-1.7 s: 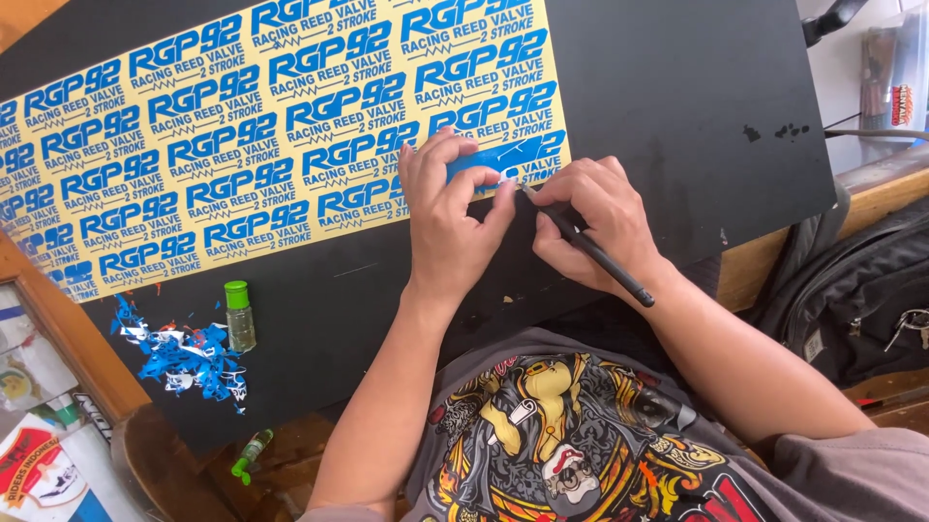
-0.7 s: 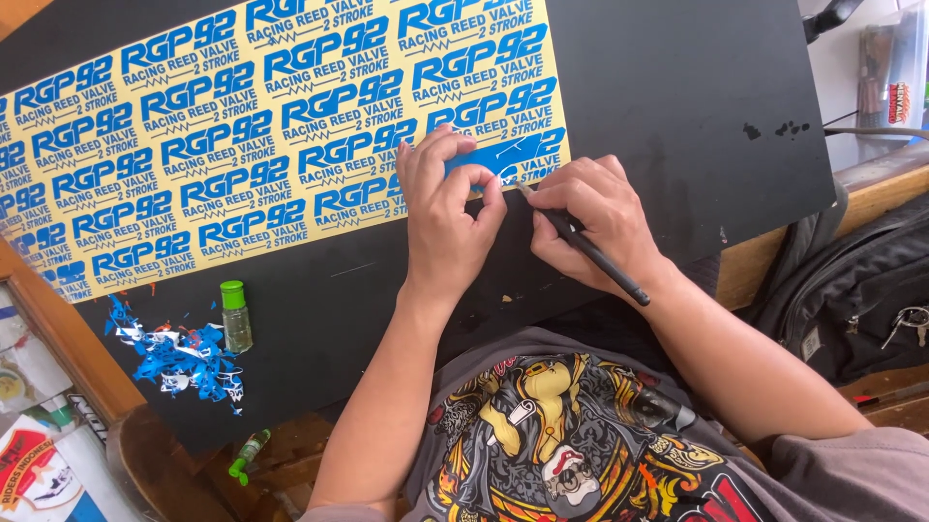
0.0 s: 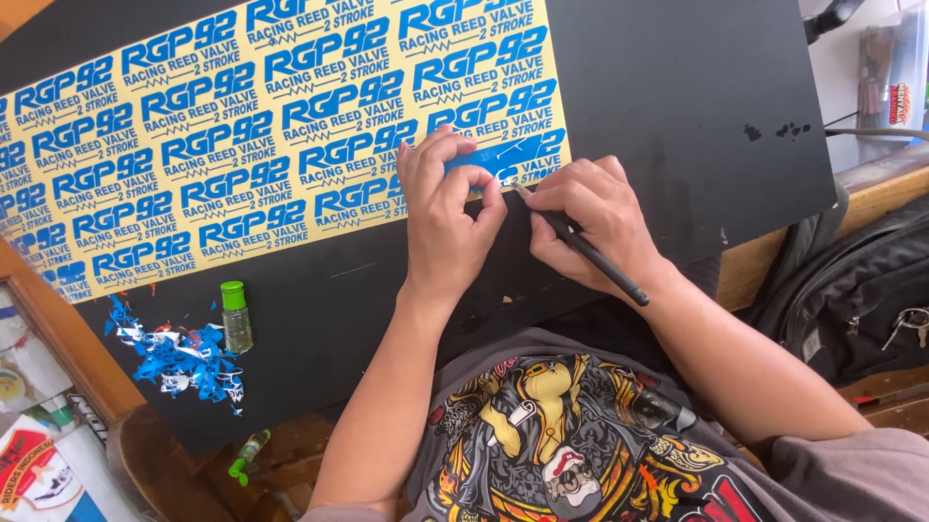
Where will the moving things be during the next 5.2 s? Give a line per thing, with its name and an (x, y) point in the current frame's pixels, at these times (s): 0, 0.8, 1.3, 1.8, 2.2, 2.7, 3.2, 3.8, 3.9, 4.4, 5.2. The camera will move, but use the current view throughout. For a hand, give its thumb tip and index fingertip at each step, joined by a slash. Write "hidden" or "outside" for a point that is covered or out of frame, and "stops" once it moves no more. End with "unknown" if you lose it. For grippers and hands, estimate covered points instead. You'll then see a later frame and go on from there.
black craft knife: (588, 251) (584, 251) (583, 248) (590, 249) (596, 245) (569, 240) (570, 246) (560, 244) (559, 245) (577, 237) (603, 230)
small blue vinyl scrap: hidden (498, 184) (486, 187) (505, 184) (501, 186) (485, 187) (474, 194) (456, 190) (441, 187) (106, 383) hidden
left hand: (495, 179)/(488, 191) (484, 179)/(477, 192) (467, 188)/(460, 198) (493, 187)/(484, 185) (505, 194)/(486, 184) (475, 189)/(470, 200) (467, 196)/(462, 210) (452, 202)/(447, 215) (434, 205)/(430, 216) (102, 403)/(106, 394) (455, 235)/(442, 235)
right hand: (534, 212)/(530, 204) (530, 210)/(527, 203) (532, 210)/(528, 203) (535, 210)/(532, 200) (541, 202)/(538, 188) (522, 201)/(511, 184) (514, 211)/(506, 198) (505, 213)/(494, 201) (505, 215)/(494, 201) (529, 215)/(517, 202) (553, 188)/(558, 169)

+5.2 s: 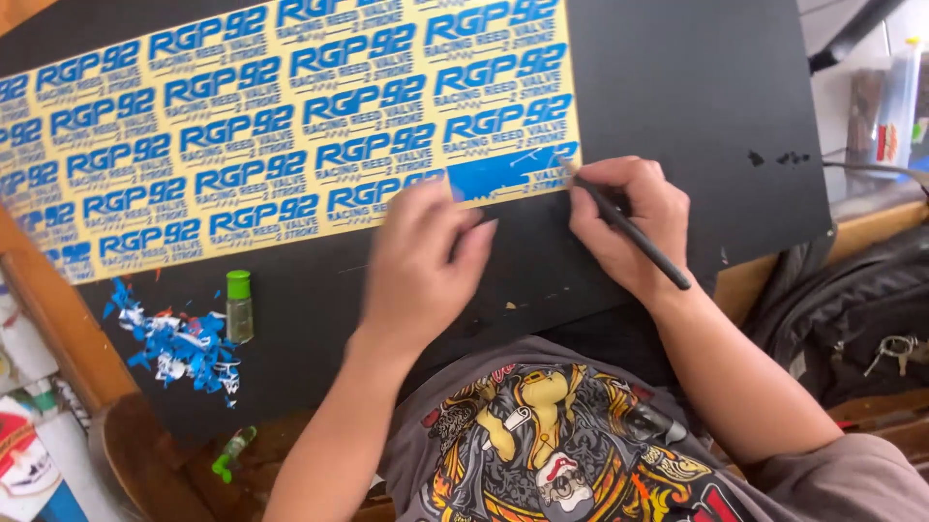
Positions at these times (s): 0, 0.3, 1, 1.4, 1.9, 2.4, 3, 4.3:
black craft knife: (629, 229) (620, 231) (610, 217) (637, 222) (617, 218) (619, 231) (614, 225) (621, 209)
lacy blue and white vinyl strip: (501, 171) (541, 155) (532, 160) (540, 153) (532, 157) (522, 162) (519, 162) (514, 160)
left hand: (488, 222)/(475, 220) (537, 169)/(532, 163) (537, 169)/(531, 158) (552, 154)/(536, 139) (534, 154)/(527, 166) (525, 167)/(514, 177) (522, 177)/(513, 180) (511, 165)/(500, 179)
right hand: (583, 185)/(590, 167) (569, 190)/(574, 178) (566, 188)/(562, 173) (584, 184)/(587, 167) (577, 177)/(573, 152) (567, 193)/(561, 175) (567, 183)/(559, 153) (581, 163)/(576, 136)

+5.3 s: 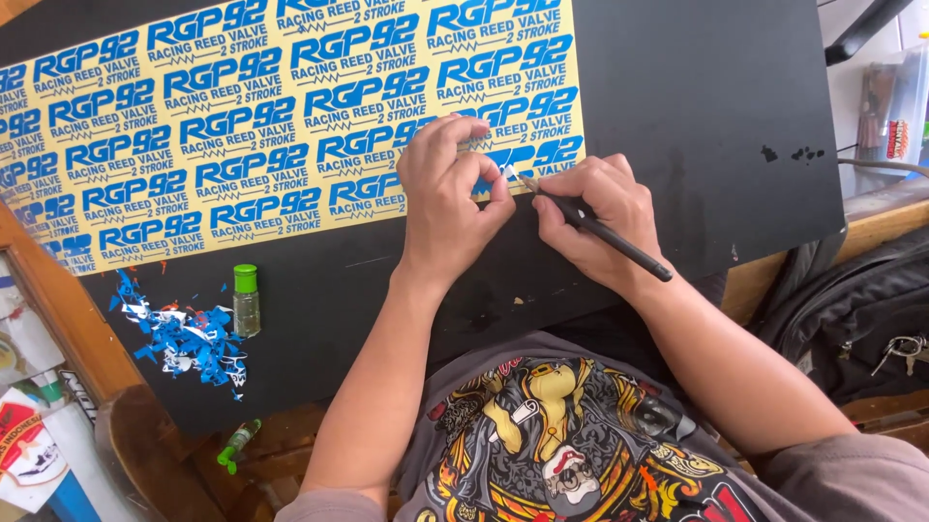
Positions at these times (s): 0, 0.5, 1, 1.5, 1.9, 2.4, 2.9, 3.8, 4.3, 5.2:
black craft knife: (599, 232) (598, 232) (593, 233) (595, 235) (597, 236) (595, 234) (594, 232) (580, 221) stops
lacy blue and white vinyl strip: (505, 173) (505, 173) (504, 172) (506, 173) (503, 173) (499, 176) (497, 175) (490, 176) (492, 175) (484, 182)
left hand: (501, 176)/(491, 185) (500, 175)/(490, 187) (499, 176)/(489, 188) (496, 178)/(490, 187) (495, 179)/(489, 186) (488, 182)/(481, 189) (483, 183)/(475, 192) (475, 180)/(465, 187) (479, 181)/(470, 186) (473, 194)/(464, 198)
right hand: (537, 195)/(541, 183) (539, 192)/(542, 182) (537, 194)/(540, 187) (536, 199)/(537, 189) (538, 199)/(539, 192) (535, 199)/(537, 192) (535, 196)/(534, 182) (526, 176)/(530, 164) (521, 179)/(526, 169) (528, 180)/(532, 172)

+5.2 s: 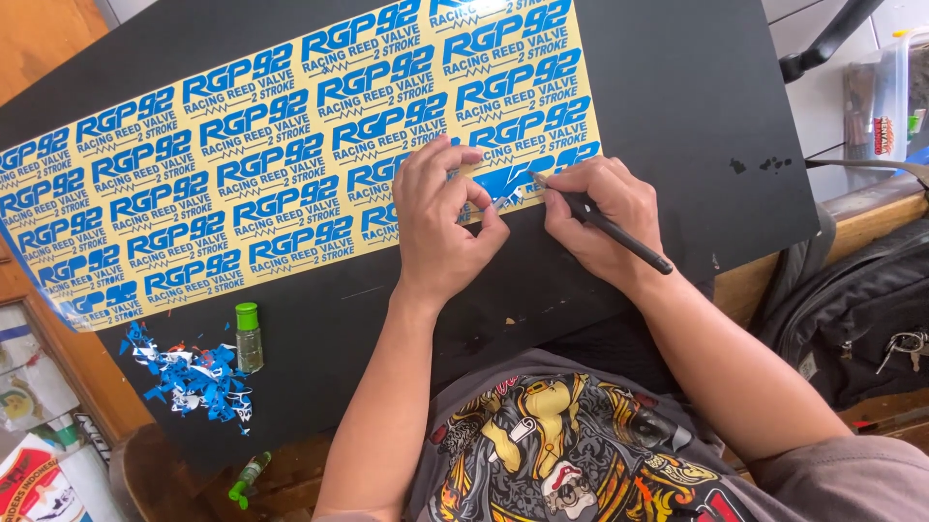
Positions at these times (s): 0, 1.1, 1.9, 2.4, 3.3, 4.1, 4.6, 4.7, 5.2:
black craft knife: (605, 226) (603, 238) (605, 236) (611, 230) (591, 230) (597, 230) (597, 230) (600, 231) (592, 244)
lacy blue and white vinyl strip: (505, 196) (497, 199) (495, 199) (495, 197) (491, 199) (495, 197) (490, 197) (488, 197) (484, 203)
left hand: (495, 208)/(487, 213) (490, 207)/(480, 213) (480, 208)/(471, 214) (477, 206)/(465, 215) (478, 204)/(466, 212) (475, 205)/(465, 214) (471, 213)/(461, 219) (468, 213)/(459, 217) (464, 219)/(455, 222)
right hand: (548, 190)/(551, 182) (541, 207)/(542, 205) (543, 207)/(543, 203) (553, 199)/(550, 195) (527, 210)/(526, 201) (536, 203)/(535, 196) (538, 200)/(535, 196) (538, 199)/(534, 193) (533, 212)/(529, 194)

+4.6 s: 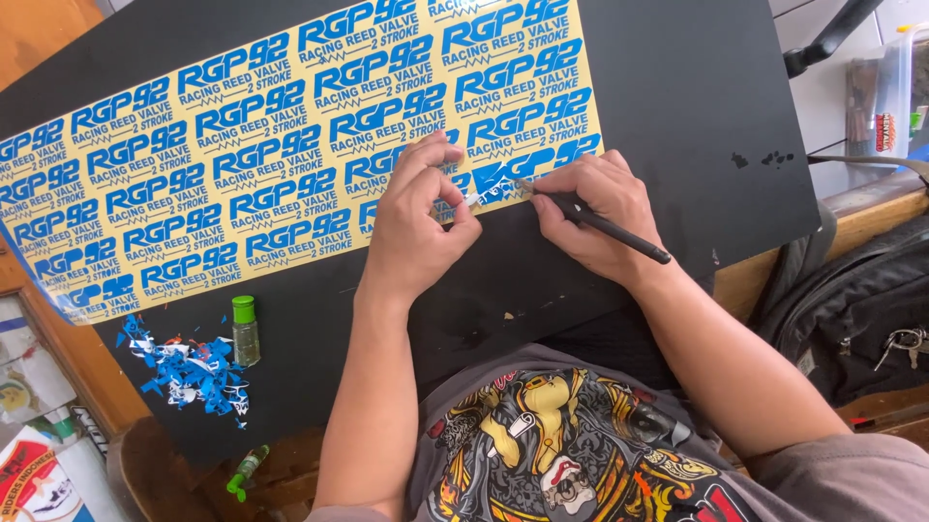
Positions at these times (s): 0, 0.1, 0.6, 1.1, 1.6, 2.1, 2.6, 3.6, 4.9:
black craft knife: (597, 223) (600, 224) (592, 238) (588, 237) (582, 232) (588, 242) (581, 242) (587, 240) (577, 231)
lacy blue and white vinyl strip: (489, 190) (487, 190) (483, 196) (479, 198) (477, 197) (475, 198) (473, 198) (467, 196) (457, 202)
left hand: (469, 206)/(459, 212) (466, 206)/(458, 210) (463, 212)/(453, 215) (459, 211)/(451, 215) (459, 212)/(451, 212) (458, 210)/(449, 212) (455, 209)/(446, 213) (442, 209)/(434, 215) (433, 221)/(425, 226)
right hand: (538, 194)/(534, 189) (538, 192)/(534, 186) (532, 205)/(528, 187) (529, 205)/(528, 198) (529, 200)/(527, 191) (521, 214)/(522, 209) (519, 215)/(516, 208) (526, 208)/(520, 202) (513, 204)/(511, 199)

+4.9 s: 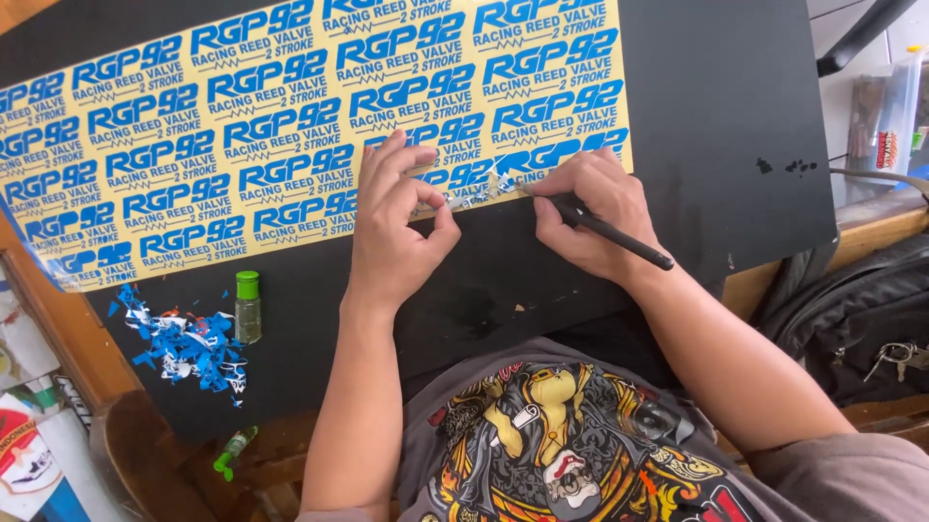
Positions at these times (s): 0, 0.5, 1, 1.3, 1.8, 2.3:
lacy blue and white vinyl strip: (476, 190) (471, 193) (473, 194) (469, 194) (463, 193) (448, 206)
left hand: (450, 208)/(442, 213) (443, 208)/(434, 213) (438, 210)/(432, 213) (437, 208)/(428, 211) (429, 209)/(422, 215) (420, 219)/(412, 225)

